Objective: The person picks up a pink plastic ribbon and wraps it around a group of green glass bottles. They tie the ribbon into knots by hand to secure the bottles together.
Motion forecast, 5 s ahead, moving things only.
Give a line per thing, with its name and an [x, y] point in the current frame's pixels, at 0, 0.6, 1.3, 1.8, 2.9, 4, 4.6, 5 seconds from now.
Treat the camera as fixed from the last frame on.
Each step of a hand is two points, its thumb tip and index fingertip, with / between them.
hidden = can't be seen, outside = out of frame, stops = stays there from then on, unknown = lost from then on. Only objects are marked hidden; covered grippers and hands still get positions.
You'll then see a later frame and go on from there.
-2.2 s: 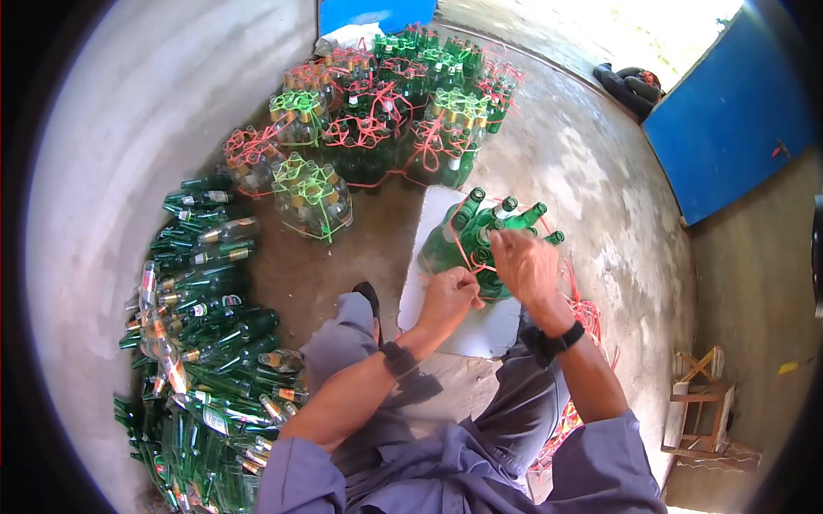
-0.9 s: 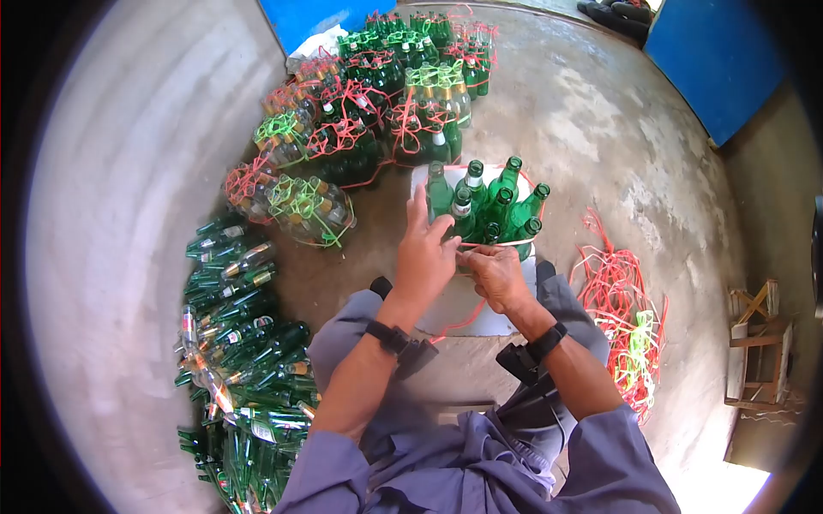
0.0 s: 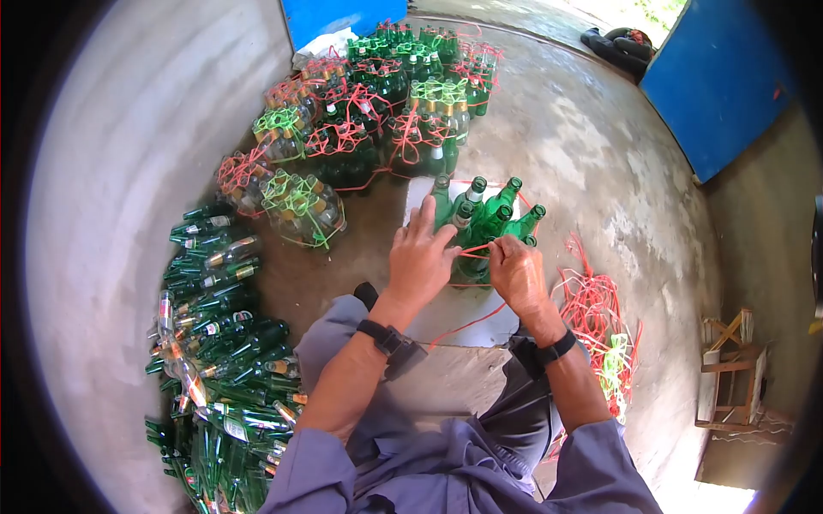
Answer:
pink plastic ribbon: [473, 252] [478, 254] [483, 258] [501, 255] [512, 255] [489, 244] stops
left hand: [455, 251]/[451, 232] [456, 252]/[452, 233] [460, 250]/[457, 230] [502, 260]/[507, 239] [514, 265]/[510, 260] [470, 214]/[472, 213] [468, 200]/[476, 198] [470, 194]/[474, 197]
right hand: [493, 245]/[501, 252] [503, 250]/[507, 262] [501, 261]/[493, 264] [492, 257]/[486, 265] [491, 253]/[481, 262] [493, 255]/[486, 262] [493, 254]/[487, 268] [495, 253]/[488, 268]

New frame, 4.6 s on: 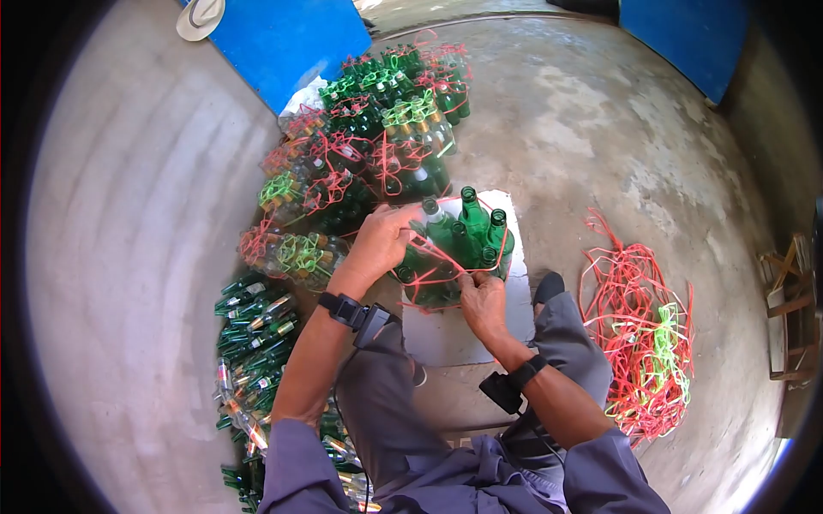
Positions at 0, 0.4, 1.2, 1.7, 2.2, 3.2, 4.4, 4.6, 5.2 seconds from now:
pink plastic ribbon: [449, 262] [451, 263] [462, 273] [468, 276] [461, 275] [452, 273] [461, 273] stops
left hand: [410, 232]/[416, 228] [415, 224]/[419, 225] [446, 279]/[450, 254] [452, 279]/[446, 261] [450, 279]/[444, 255] [458, 314]/[468, 306] [446, 275]/[445, 262] stops
right hand: [463, 274]/[465, 287] [463, 273]/[465, 288] [474, 285]/[474, 306] [486, 286]/[491, 304] [485, 293]/[490, 314] [484, 280]/[480, 300] [471, 274]/[471, 280] [474, 274]/[475, 280] [477, 282]/[479, 290]

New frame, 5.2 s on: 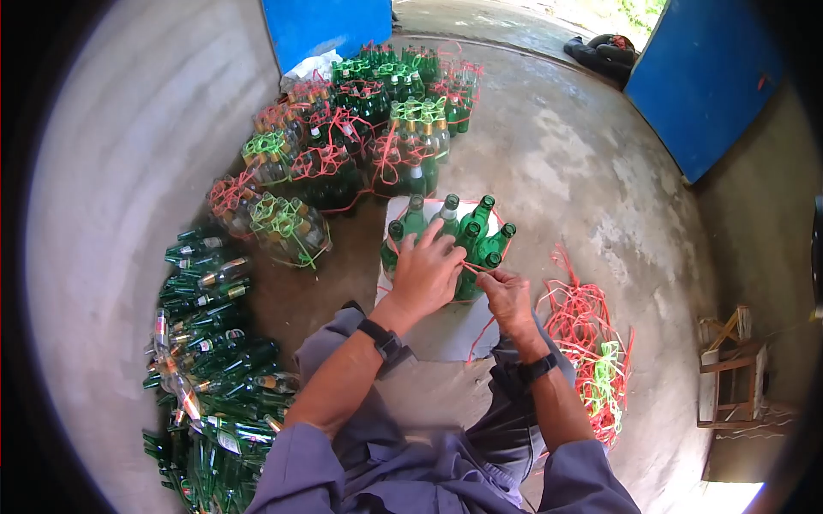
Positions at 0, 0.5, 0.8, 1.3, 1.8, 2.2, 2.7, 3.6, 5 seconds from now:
pink plastic ribbon: [471, 267] [471, 264] [475, 261] [478, 262] [488, 265] [492, 255] [488, 257] [479, 247] [515, 261]
left hand: [457, 267]/[460, 256] [455, 266]/[458, 256] [456, 267]/[459, 255] [457, 266]/[460, 256] [473, 262]/[483, 250] [479, 266]/[500, 239] [483, 260]/[501, 241] [456, 210]/[463, 212] [506, 275]/[506, 252]
right hand: [481, 278]/[480, 286] [490, 274]/[493, 283] [490, 261]/[501, 267] [507, 255]/[514, 263] [497, 257]/[494, 267] [483, 259]/[484, 264] [471, 259]/[484, 263] [498, 261]/[500, 268] [526, 267]/[529, 282]

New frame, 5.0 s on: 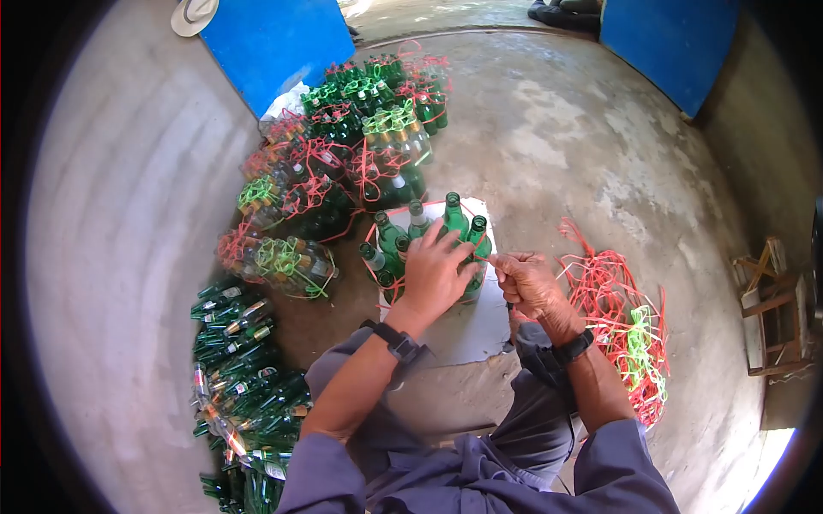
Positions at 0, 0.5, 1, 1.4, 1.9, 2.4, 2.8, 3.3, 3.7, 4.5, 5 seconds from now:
pink plastic ribbon: [482, 258] [486, 257] [488, 269] [450, 260] [436, 266] [431, 274] [421, 278] [422, 280] [423, 281] [434, 291] [443, 282]
left hand: [479, 274]/[473, 250] [467, 266]/[464, 252] [485, 278]/[493, 261] [489, 291]/[489, 290] [489, 285]/[485, 286] [484, 296]/[482, 299] [472, 318]/[469, 321] [471, 324]/[470, 325] [472, 327]/[468, 330] [459, 331]/[456, 334] [462, 329]/[459, 332]
right hand: [496, 262]/[502, 277] [529, 261]/[538, 277] [508, 278]/[523, 294] [501, 276]/[494, 287] [462, 288]/[460, 293] [458, 303]/[457, 305] [435, 329]/[435, 329] [440, 325]/[440, 323] [445, 327]/[446, 324] [462, 309]/[462, 311] [471, 278]/[471, 270]

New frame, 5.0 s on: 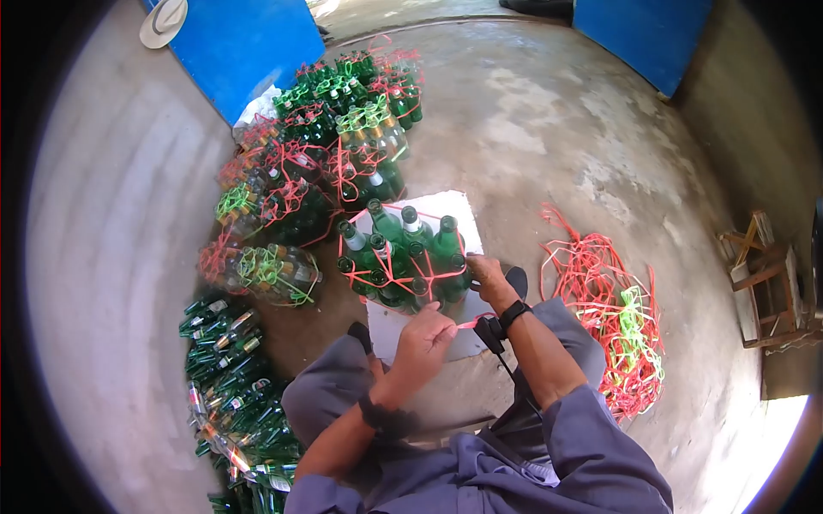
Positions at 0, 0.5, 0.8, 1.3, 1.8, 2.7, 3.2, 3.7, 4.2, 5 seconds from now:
pink plastic ribbon: [430, 280] [426, 281] [423, 284] [431, 285] [452, 279] [448, 271] [455, 260] [456, 247] [456, 250] [435, 254]
left hand: [453, 328]/[451, 331] [460, 330]/[458, 331] [467, 341]/[469, 341] [466, 349]/[472, 344] [440, 300]/[440, 276] [426, 285]/[424, 260] [427, 284]/[424, 260] [441, 257]/[442, 254] [441, 258]/[440, 255] [400, 241]/[404, 239]
right hand: [458, 273]/[457, 264] [453, 272]/[450, 261] [472, 294]/[470, 301] [440, 294]/[439, 301] [451, 283]/[450, 285] [460, 270]/[467, 270] [467, 244]/[467, 243] [453, 254]/[449, 254] [453, 263]/[460, 259] [441, 248]/[448, 258]

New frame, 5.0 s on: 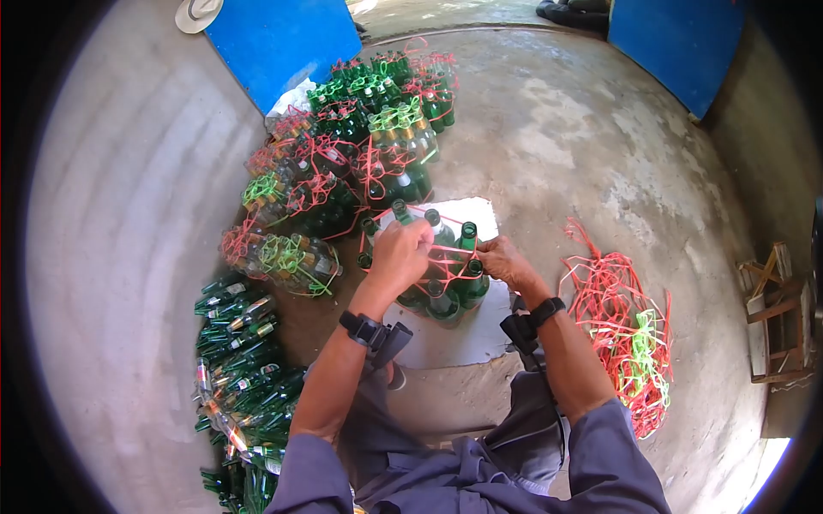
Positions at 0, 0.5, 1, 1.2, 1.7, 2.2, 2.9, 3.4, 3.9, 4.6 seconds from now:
pink plastic ribbon: [454, 258] [457, 261] [470, 259] [473, 260] [473, 256] [473, 251] [462, 252] [464, 258] stops
left hand: [421, 243]/[425, 241] [424, 246]/[432, 245] [458, 279]/[464, 258] [456, 278]/[463, 256] [455, 281]/[463, 256] [452, 282]/[461, 250] [449, 288]/[439, 248] [493, 309]/[491, 279] [493, 287]/[497, 273] [499, 291]/[500, 285]
right hand: [461, 253]/[466, 263] [477, 250]/[483, 258] [479, 254]/[492, 263] [485, 260]/[493, 262] [490, 243]/[503, 250] [491, 229]/[492, 233] [481, 236]/[481, 245] [494, 256]/[498, 273] [506, 276]/[507, 293] [471, 304]/[475, 281]

